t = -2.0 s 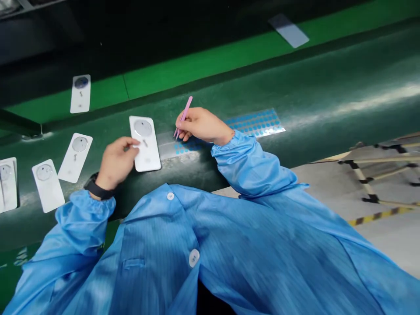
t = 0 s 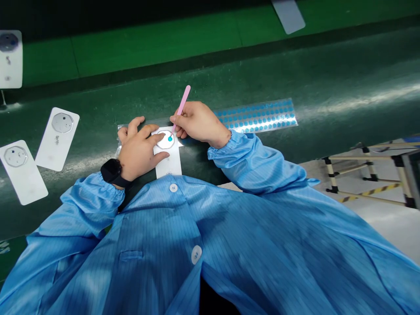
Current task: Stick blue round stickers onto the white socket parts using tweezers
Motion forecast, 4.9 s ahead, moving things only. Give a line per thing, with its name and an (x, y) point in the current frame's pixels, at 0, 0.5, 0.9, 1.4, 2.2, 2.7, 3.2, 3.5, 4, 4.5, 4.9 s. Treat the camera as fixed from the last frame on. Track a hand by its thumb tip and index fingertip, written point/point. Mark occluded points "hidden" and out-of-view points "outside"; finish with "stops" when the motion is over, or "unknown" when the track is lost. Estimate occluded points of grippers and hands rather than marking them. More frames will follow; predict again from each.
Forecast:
pink tweezers: (181, 108) (180, 108) (179, 108) (189, 100) (187, 121) (187, 122) (187, 122) (187, 121) (188, 121) (191, 115) (204, 95)
left hand: (163, 152)/(164, 139) (164, 152)/(166, 142) (164, 152)/(168, 144) (162, 152)/(167, 142) (165, 152)/(168, 143) (164, 152)/(166, 144) (164, 152)/(167, 144) (163, 152)/(167, 144) (164, 151)/(167, 144) (162, 153)/(162, 136) (160, 150)/(163, 129)
right hand: (169, 119)/(173, 124) (166, 120)/(172, 124) (164, 121)/(170, 124) (168, 109)/(176, 111) (170, 130)/(175, 132) (166, 130)/(172, 133) (166, 130)/(171, 133) (167, 129)/(173, 132) (166, 129)/(172, 133) (169, 118)/(178, 123) (181, 91)/(190, 101)

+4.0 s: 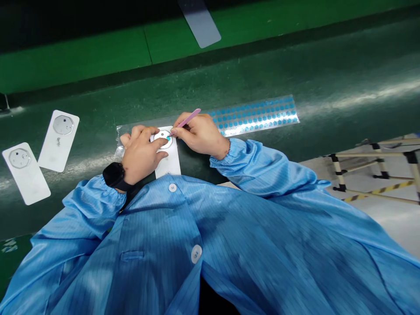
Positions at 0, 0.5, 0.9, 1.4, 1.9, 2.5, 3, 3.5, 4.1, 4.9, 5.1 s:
pink tweezers: (186, 121) (188, 114) (200, 94) (220, 76) (154, 27) (162, 92) (200, 104) (193, 113) (192, 112) (179, 104) (178, 104)
white plate with round ring: (167, 153) (165, 154) (167, 154) (132, 102) (39, 16) outside outside outside outside outside hidden
white plate with round ring: (200, 21) (200, 21) (200, 21) (200, 21) (146, 22) (137, 111) (169, 153) stops
blue round sticker: (169, 137) (167, 139) (166, 138) (125, 85) hidden hidden hidden hidden hidden hidden hidden
blue round sticker: hidden hidden hidden hidden hidden hidden hidden (181, 139) (181, 141) (170, 135) (169, 135)
left hand: (163, 151)/(166, 144) (162, 153)/(160, 137) (159, 150)/(162, 130) (128, 84)/(122, 71) (30, 44)/(20, 29) (124, 95)/(104, 72) (162, 137)/(164, 123) (160, 156)/(162, 135) (159, 156)/(161, 134) (161, 158)/(163, 142) (161, 158)/(163, 142)
right hand: (164, 129)/(170, 133) (166, 118)/(176, 123) (177, 91)/(187, 101) (207, 53)/(207, 78) (148, 54)/(160, 33) (161, 106)/(149, 104) (178, 112)/(188, 117) (179, 127)/(184, 125) (179, 123)/(186, 126) (162, 117)/(171, 119) (162, 117)/(170, 119)

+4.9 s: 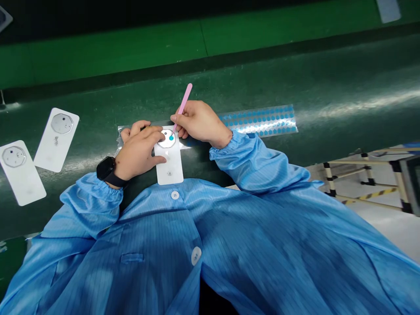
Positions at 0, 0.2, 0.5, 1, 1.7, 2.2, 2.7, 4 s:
pink tweezers: (182, 107) (182, 106) (181, 107) (181, 107) (185, 105) (186, 116) (183, 121) (184, 123)
right hand: (165, 118)/(173, 121) (164, 118)/(172, 121) (165, 118)/(172, 122) (165, 118)/(170, 122) (165, 115)/(173, 116) (169, 127)/(173, 129) (167, 129)/(170, 131) (168, 130)/(172, 133)

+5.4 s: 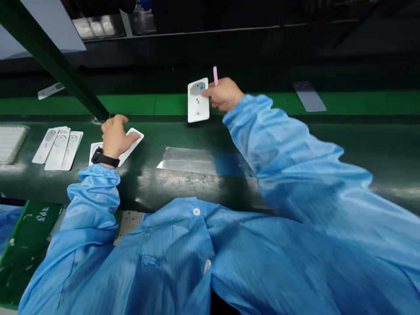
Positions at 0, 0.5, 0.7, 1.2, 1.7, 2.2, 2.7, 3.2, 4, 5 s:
pink tweezers: (216, 82) (251, 124) (239, 140) (235, 138) (237, 138) (225, 143) stops
white plate with round ring: (198, 100) (209, 98) stops
white plate with round ring: (130, 144) (146, 151) (154, 154) (176, 164) (198, 174) stops
blue round sticker: hidden hidden hidden hidden (219, 156) (207, 163) stops
right hand: (204, 98)/(205, 95) (235, 122)/(234, 133) (222, 140)/(228, 147) (219, 144)/(224, 144) (222, 141)/(228, 143) (205, 147)/(212, 148) (207, 149)/(213, 150) (206, 148)/(215, 148) (205, 146)/(210, 151) (205, 149)/(210, 152)

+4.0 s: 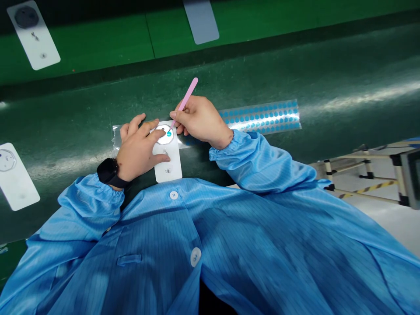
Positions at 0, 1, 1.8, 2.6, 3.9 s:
pink tweezers: (184, 102) (185, 105) (180, 112) stops
right hand: (163, 112)/(171, 116) (163, 117)/(171, 119) (165, 122)/(167, 124) (166, 124)/(169, 127) (167, 123)/(171, 126)

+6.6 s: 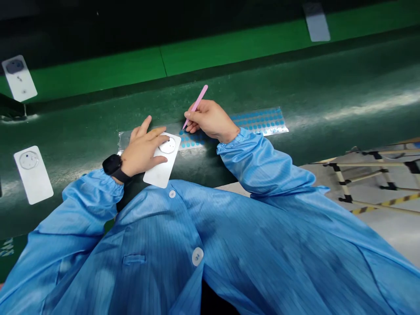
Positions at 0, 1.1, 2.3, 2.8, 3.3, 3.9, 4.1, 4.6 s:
pink tweezers: (195, 108) (179, 116) (179, 117) (178, 116) (177, 116) (177, 117) (180, 115) (179, 125)
blue round sticker: (181, 133) (167, 143) stops
right hand: (178, 115)/(185, 117) (162, 126)/(169, 127) (163, 127)/(169, 128) (163, 127)/(168, 127) (160, 127)/(168, 127) (161, 127)/(167, 127) (163, 124)/(169, 125) (165, 133)/(168, 135)

